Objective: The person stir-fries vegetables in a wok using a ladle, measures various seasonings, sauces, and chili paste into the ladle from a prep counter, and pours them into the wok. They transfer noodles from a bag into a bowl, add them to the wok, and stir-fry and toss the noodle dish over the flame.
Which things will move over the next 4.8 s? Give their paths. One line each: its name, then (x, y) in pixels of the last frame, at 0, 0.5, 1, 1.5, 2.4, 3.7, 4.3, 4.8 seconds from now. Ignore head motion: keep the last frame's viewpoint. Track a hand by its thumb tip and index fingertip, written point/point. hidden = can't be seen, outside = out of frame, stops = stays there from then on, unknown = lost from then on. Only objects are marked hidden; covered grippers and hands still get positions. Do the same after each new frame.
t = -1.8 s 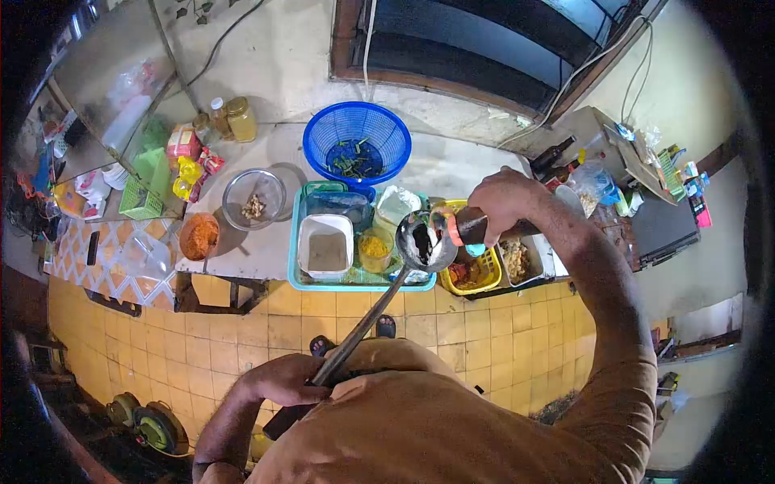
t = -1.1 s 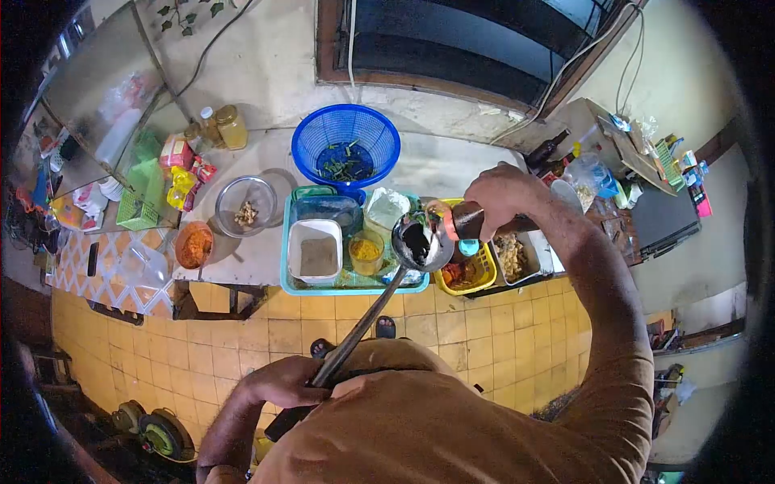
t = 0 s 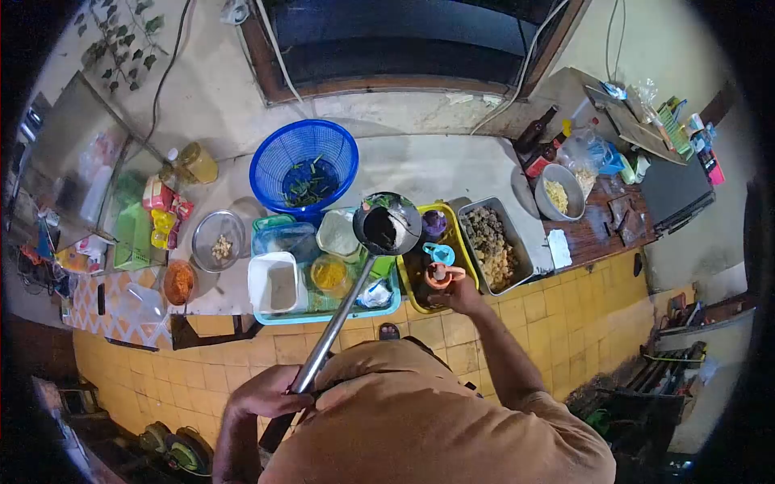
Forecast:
long-handled metal ladle: (349, 300) (354, 292) (355, 298) (355, 308) (340, 316) (160, 390) (157, 365) (157, 363)
sauce bottle with purple cap: (434, 225) (423, 218) (431, 208) (441, 219) (435, 214) (337, 249) hidden hidden
left hand: (311, 405)/(308, 394) (341, 396)/(338, 389) (336, 394)/(334, 380) (337, 400)/(328, 388) (335, 412)/(334, 403) (187, 452)/(189, 453) (179, 426)/(181, 427) (179, 425)/(181, 425)
right hand: (436, 297)/(441, 275) (422, 242)/(416, 219) (454, 223)/(446, 198) (465, 234)/(453, 209) (437, 233)/(431, 212) (197, 279)/(200, 278) stops

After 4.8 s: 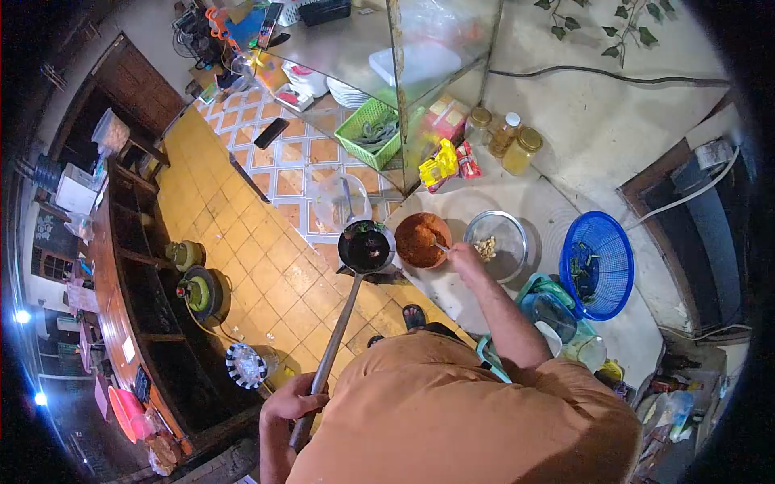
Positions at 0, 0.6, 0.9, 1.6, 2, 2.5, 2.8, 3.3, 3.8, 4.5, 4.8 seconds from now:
long-handled metal ladle: (346, 312) (356, 303) (339, 323) outside outside outside outside outside outside outside outside
small metal spoon: (438, 244) (409, 241) (434, 241) hidden hidden hidden hidden hidden hidden hidden hidden
left hand: (327, 399)/(323, 396) (336, 391)/(335, 388) (335, 402)/(332, 400) outside outside outside outside outside outside outside outside
right hand: (449, 253)/(448, 255) (431, 251)/(433, 251) (450, 247)/(457, 248) outside outside outside outside outside outside outside outside

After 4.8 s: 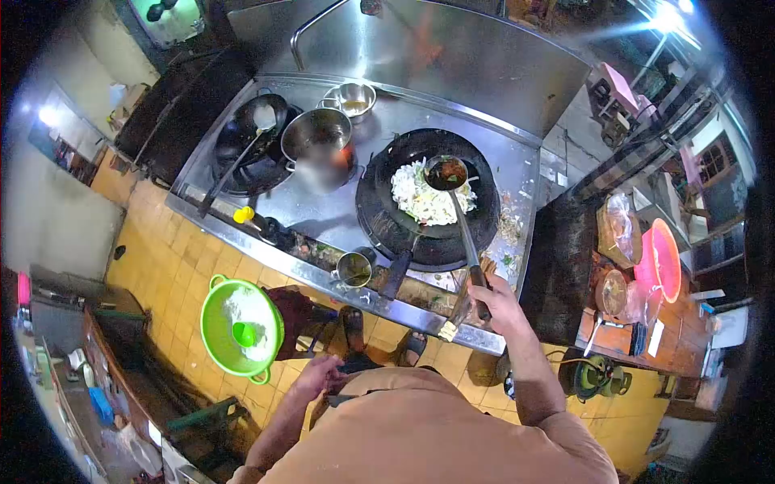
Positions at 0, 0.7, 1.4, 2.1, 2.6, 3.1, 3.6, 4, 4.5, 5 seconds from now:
long-handled metal ladle: (463, 221) (442, 247) (436, 242) hidden hidden hidden hidden hidden hidden hidden
left hand: (332, 357)/(339, 364) (304, 417)/(310, 419) (305, 430)/(311, 430) (333, 475)/(340, 477) outside (211, 482)/(215, 481) outside/(186, 481) (146, 462)/(148, 460) (141, 451)/(141, 443) (190, 452)/(192, 446)
right hand: (472, 288)/(473, 288) (452, 295)/(454, 298) (449, 282)/(451, 286) (342, 253)/(343, 241) (186, 443)/(188, 438) (110, 449)/(112, 449) (122, 427)/(123, 427) (111, 399)/(112, 400) (110, 444)/(111, 445) (105, 441)/(105, 442)

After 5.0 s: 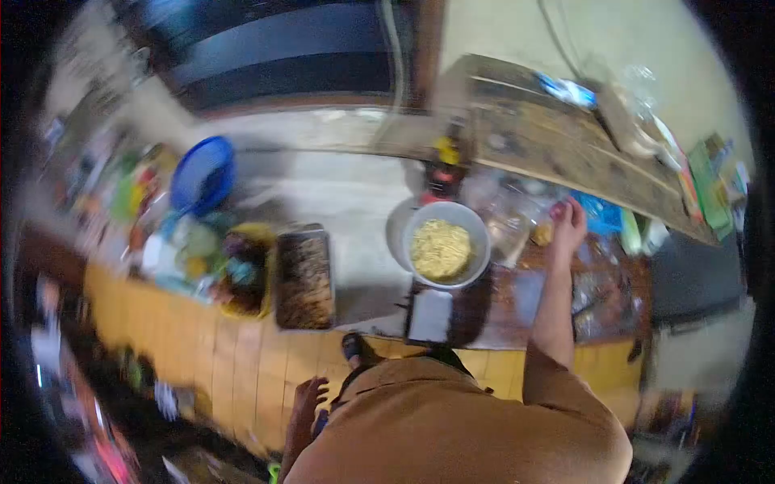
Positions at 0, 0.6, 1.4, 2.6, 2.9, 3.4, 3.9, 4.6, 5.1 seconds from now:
handful of shredded chicken: hidden hidden hidden hidden hidden hidden hidden (522, 202) (503, 240)
left hand: (317, 378)/(325, 381) (494, 261)/(492, 246) (500, 238)/(506, 230) (486, 240)/(490, 234) (496, 233)/(500, 227) (493, 236)/(497, 225) (489, 239)/(492, 233) (488, 249)/(487, 240) (297, 378)/(299, 371)
right hand: (556, 206)/(556, 200) (510, 222)/(507, 217) (497, 246)/(497, 237) (487, 238)/(487, 236) (493, 235)/(491, 231) (486, 238)/(488, 232) (483, 236)/(480, 233) (517, 202)/(515, 200) (505, 232)/(497, 225)

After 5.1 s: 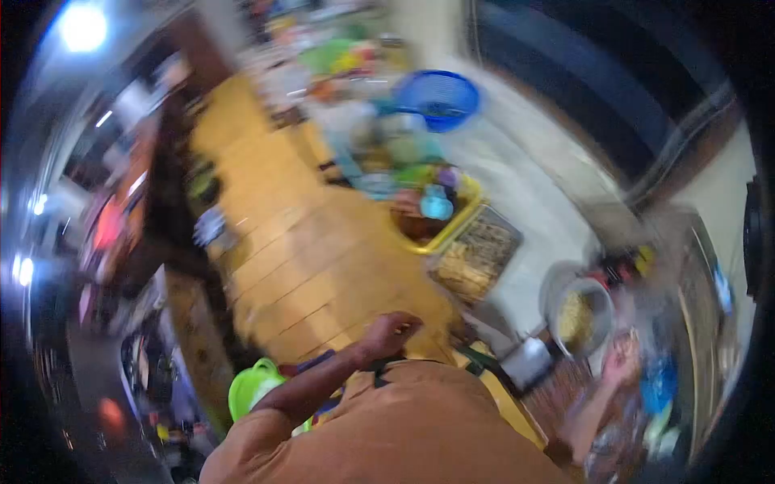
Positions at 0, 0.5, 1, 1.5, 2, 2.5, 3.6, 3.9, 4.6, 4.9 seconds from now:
round steel strainer bowl: hidden hidden hidden hidden hidden (295, 87) (279, 74) (139, 185) (91, 328) (110, 281)
handful of shredded chicken: (626, 348) (311, 216) (151, 254) (121, 346) hidden hidden hidden hidden hidden hidden
left hand: (417, 328)/(420, 323) (267, 301)/(273, 298) (206, 328)/(211, 325) (177, 362)/(182, 358) (167, 344)/(172, 341) (176, 255)/(182, 256) (202, 246)/(205, 253) (203, 290)/(208, 293) (216, 363)/(218, 358) (215, 356)/(219, 355)
right hand: (632, 344)/(631, 335) (312, 197)/(308, 201) (145, 253)/(146, 257) (115, 346)/(118, 348) (111, 312)/(112, 314) (248, 168)/(250, 170) (309, 92)/(311, 95) (179, 182)/(180, 185) (107, 326)/(101, 325) (139, 274)/(140, 275)

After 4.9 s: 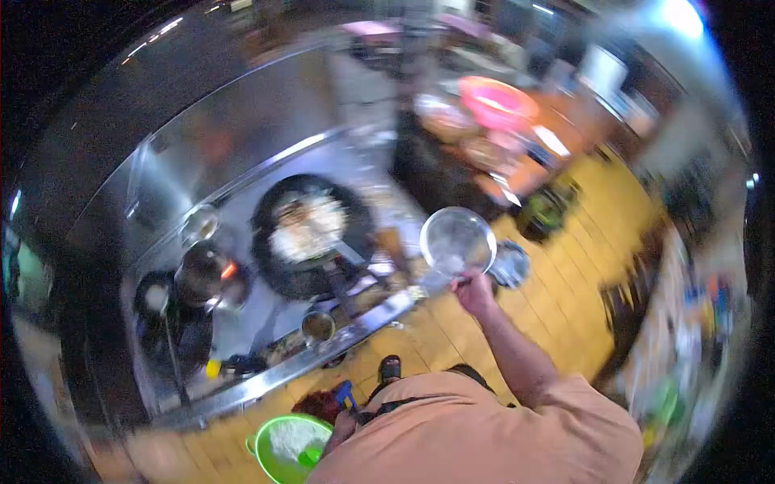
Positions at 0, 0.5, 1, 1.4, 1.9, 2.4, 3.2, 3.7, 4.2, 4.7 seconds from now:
long-handled metal ladle: (339, 247) (339, 247) (339, 247) (339, 247) (322, 237) (335, 242) (353, 224) (256, 247) (231, 267) (234, 267)
round steel strainer bowl: (458, 243) (643, 462) (602, 478) hidden hidden hidden hidden hidden hidden hidden
left hand: (359, 408)/(361, 405) (435, 359)/(433, 360) (484, 372)/(476, 374) (420, 392)/(414, 397) (342, 397)/(345, 398) (338, 385)/(343, 385) (348, 351)/(356, 350) (337, 372)/(345, 371) (333, 394)/(344, 389) (335, 394)/(345, 389)
right hand: (467, 270)/(464, 266) (616, 463)/(617, 462) (589, 483)/(592, 478) (533, 366)/(531, 359) (353, 266)/(354, 268) (367, 277)/(371, 277) (404, 275)/(398, 255) (297, 274)/(299, 276) (241, 276)/(247, 277) (259, 271)/(262, 272)

